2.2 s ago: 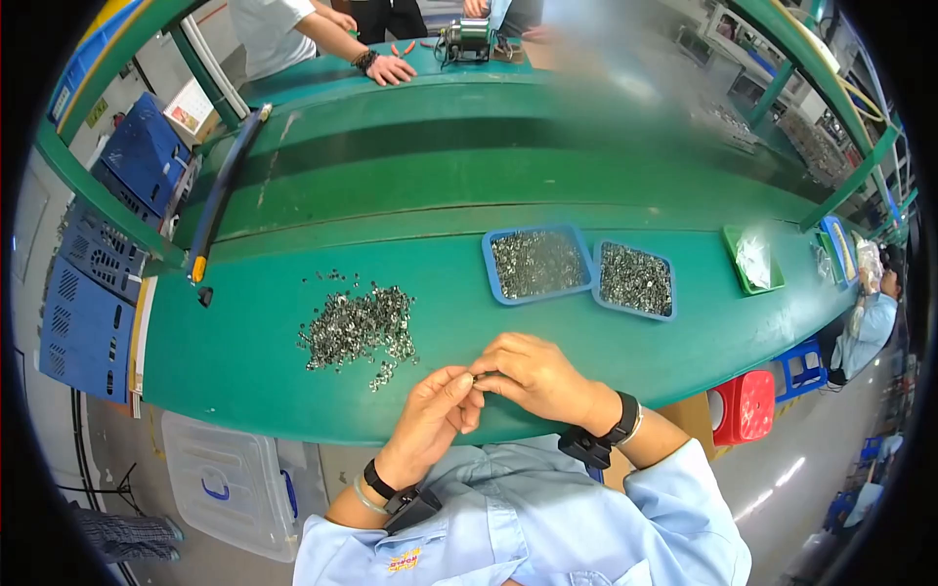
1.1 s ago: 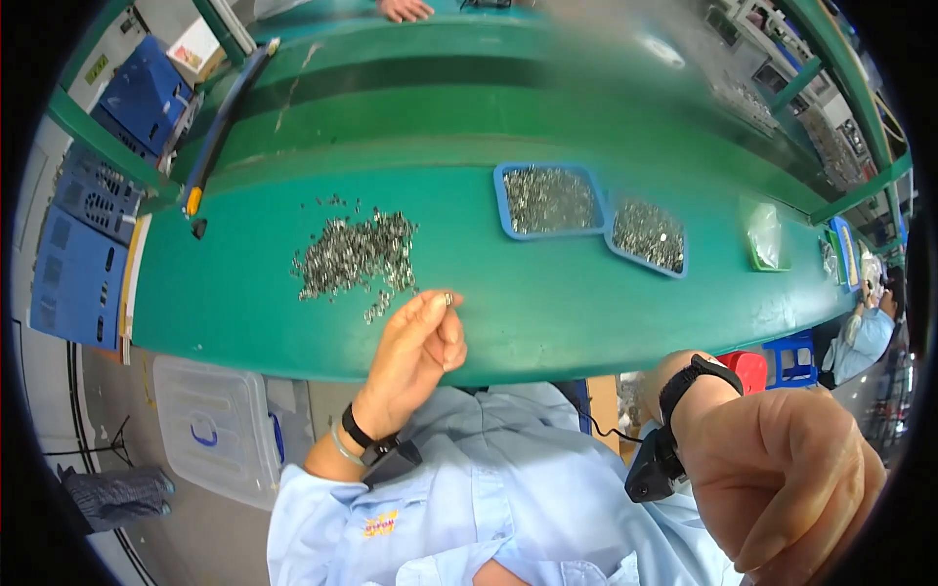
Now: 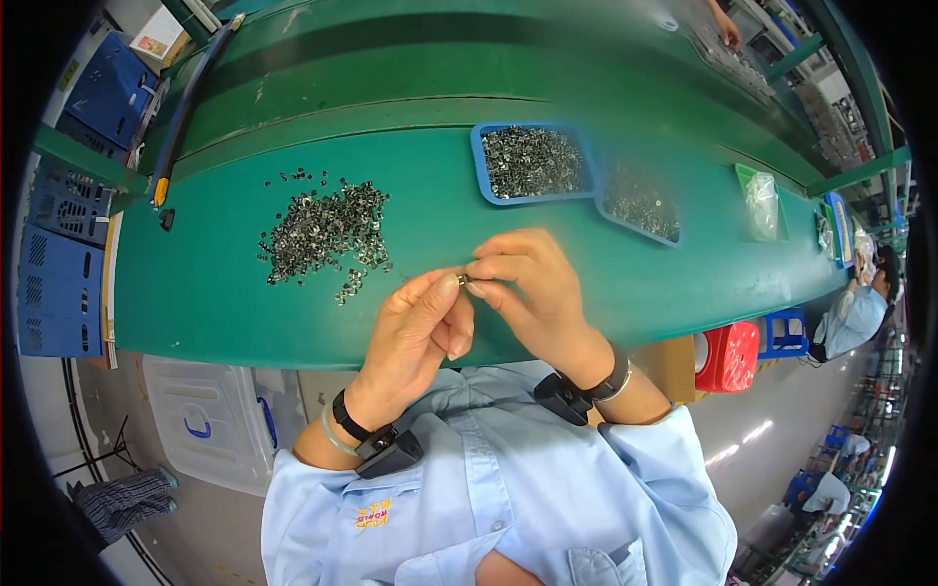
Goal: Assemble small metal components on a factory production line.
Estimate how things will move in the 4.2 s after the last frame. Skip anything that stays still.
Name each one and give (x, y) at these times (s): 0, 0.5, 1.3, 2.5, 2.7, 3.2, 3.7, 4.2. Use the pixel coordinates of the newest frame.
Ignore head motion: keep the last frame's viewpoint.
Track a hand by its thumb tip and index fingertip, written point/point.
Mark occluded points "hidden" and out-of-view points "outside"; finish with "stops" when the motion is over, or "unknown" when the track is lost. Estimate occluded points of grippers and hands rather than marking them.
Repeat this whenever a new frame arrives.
small metal component: (463, 278) (471, 280) (451, 290) (461, 288) (461, 291) (466, 288) (470, 301) (471, 297)
left hand: (445, 274)/(476, 281) (443, 279)/(471, 291) (442, 285)/(447, 286) (448, 281)/(458, 293) (448, 285)/(458, 296) (449, 280)/(459, 294) (448, 293)/(465, 299) (452, 284)/(458, 302)
right hand: (475, 289)/(478, 270) (479, 292)/(484, 275) (464, 299)/(469, 287) (469, 298)/(473, 285) (467, 301)/(471, 289) (474, 295)/(478, 285) (473, 310)/(477, 296) (474, 305)/(477, 294)

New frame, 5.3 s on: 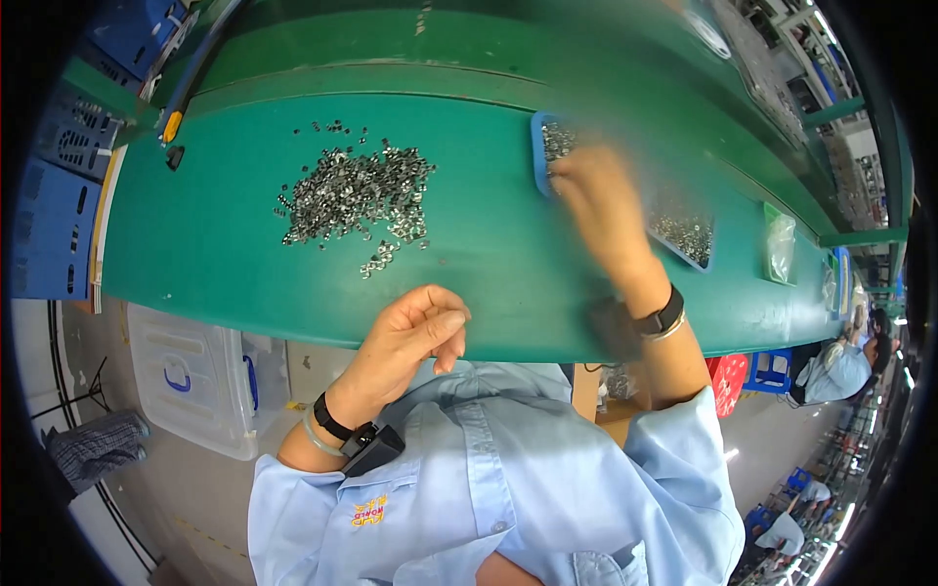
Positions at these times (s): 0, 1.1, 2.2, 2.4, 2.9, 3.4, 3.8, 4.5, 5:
small metal component: hidden (491, 282) (495, 291) (499, 293) (510, 292) (506, 303) (503, 294) hidden hidden
left hand: (455, 311)/(463, 316) (480, 278)/(499, 283) (481, 287)/(491, 290) (487, 289)/(494, 293) (486, 283)/(496, 293) (490, 290)/(495, 300) (494, 282)/(490, 299) (466, 286)/(477, 295) (452, 319)/(462, 327)
right hand: (567, 176)/(569, 163) (496, 298)/(500, 281) (502, 302)/(507, 287) (503, 307)/(510, 292) (510, 304)/(519, 289) (511, 310)/(517, 300) (507, 302)/(514, 292) (602, 178)/(606, 169) (443, 254)/(439, 238)

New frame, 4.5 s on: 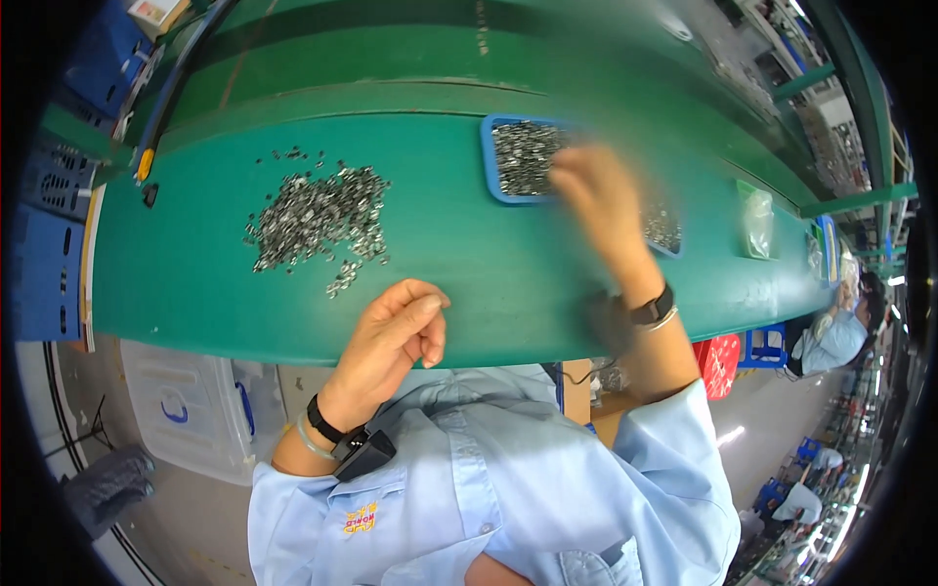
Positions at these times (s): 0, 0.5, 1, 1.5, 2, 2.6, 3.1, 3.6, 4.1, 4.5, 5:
small metal component: hidden (389, 259) (428, 282) (451, 282) (441, 283) (448, 288) (461, 296) (458, 308) (459, 307) hidden hidden
left hand: (428, 296)/(440, 304) (418, 329)/(430, 335) (415, 282)/(432, 283) (439, 281)/(454, 281) (425, 283)/(439, 284) (435, 286)/(442, 286) (447, 293)/(450, 298) (436, 301)/(449, 307) (440, 295)/(447, 309) (411, 298)/(431, 306) (388, 320)/(402, 327)
right hand: (558, 174)/(561, 165) (408, 266)/(402, 251) (439, 292)/(439, 272) (455, 296)/(460, 273) (451, 292)/(451, 276) (459, 298)/(459, 283) (470, 306)/(470, 291) (464, 317)/(470, 300) (462, 313)/(468, 300) (525, 222)/(530, 214) (409, 263)/(405, 250)

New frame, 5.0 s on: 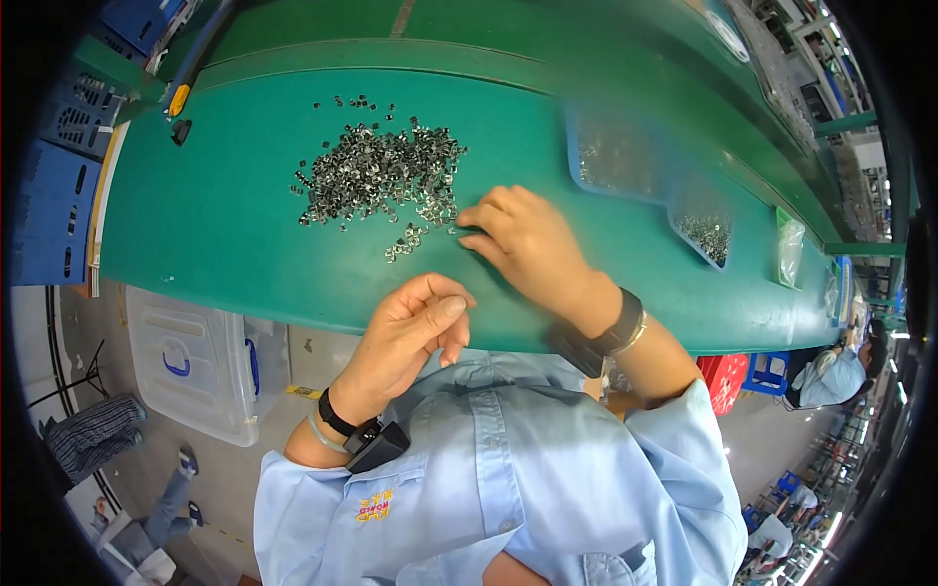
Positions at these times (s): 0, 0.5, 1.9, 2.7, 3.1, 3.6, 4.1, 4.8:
small metal component: (454, 227) (494, 258) (546, 299) (552, 298) (550, 301) (553, 299) hidden hidden
left hand: (454, 296)/(467, 305) (478, 263)/(488, 263) (534, 285)/(535, 293) (535, 291)/(542, 292) (536, 290)/(533, 295) (542, 287)/(544, 300) (519, 282)/(526, 289) (486, 295)/(495, 301)
right hand: (474, 237)/(473, 223) (506, 274)/(507, 255) (551, 308)/(559, 293) (551, 305)/(562, 293) (551, 306)/(560, 297) (552, 306)/(562, 297) (625, 191)/(630, 179) (529, 214)/(515, 205)

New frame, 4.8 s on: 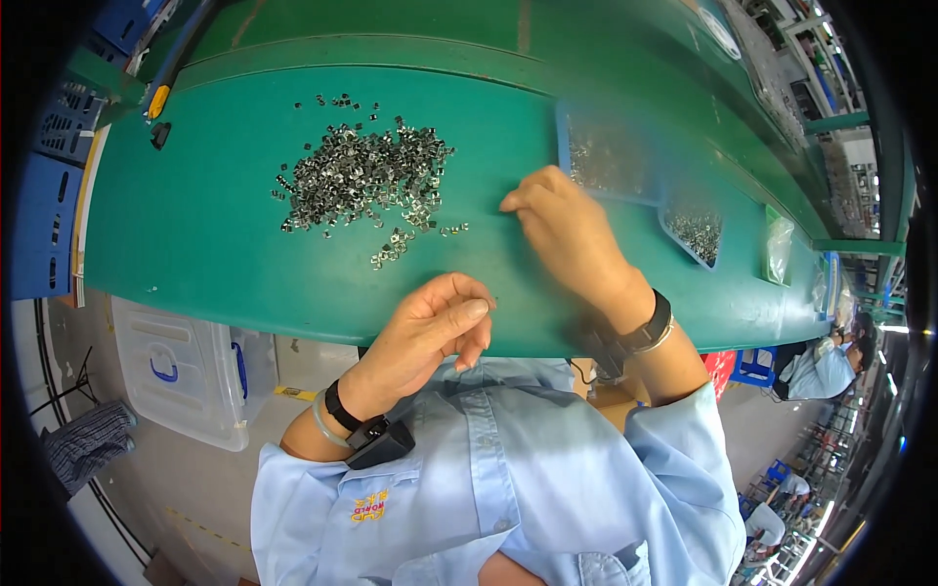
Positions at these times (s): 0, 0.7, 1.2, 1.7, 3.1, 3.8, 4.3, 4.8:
small metal component: hidden (509, 260) (532, 263) (531, 273) (556, 296) (566, 325) (560, 312) hidden
left hand: (476, 302)/(486, 307) (480, 270)/(488, 261) (508, 268)/(515, 259) (520, 271)/(530, 281) (545, 292)/(543, 299) (555, 315)/(555, 325) (550, 298)/(548, 312) (513, 295)/(521, 303)
right hand: (519, 216)/(506, 207) (524, 253)/(506, 244) (545, 265)/(530, 258) (534, 279)/(531, 263) (554, 307)/(565, 296) (565, 329)/(575, 321) (554, 318)/(564, 309) (611, 195)/(611, 188)

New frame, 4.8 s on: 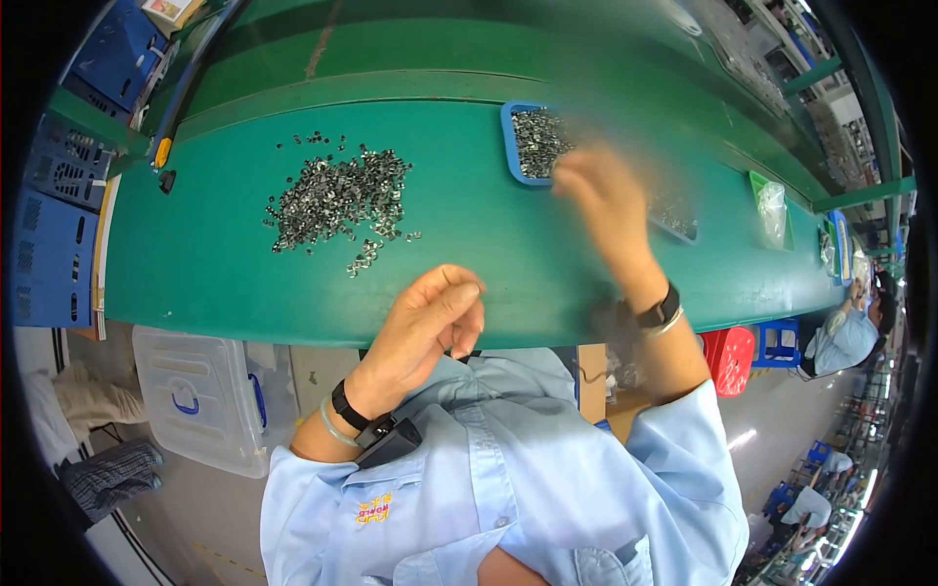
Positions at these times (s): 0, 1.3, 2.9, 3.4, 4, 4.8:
small metal component: hidden (497, 279) (505, 282) (486, 297) (481, 299) (511, 220)
left hand: (467, 283)/(479, 292) (483, 279)/(498, 280) (481, 271)/(484, 282) (464, 281)/(480, 295) (466, 287)/(469, 300) (462, 257)/(476, 263)
right hand: (556, 180)/(556, 174) (507, 287)/(504, 271) (511, 300)/(517, 288) (489, 306)/(496, 293) (487, 306)/(493, 297) (512, 241)/(514, 228)

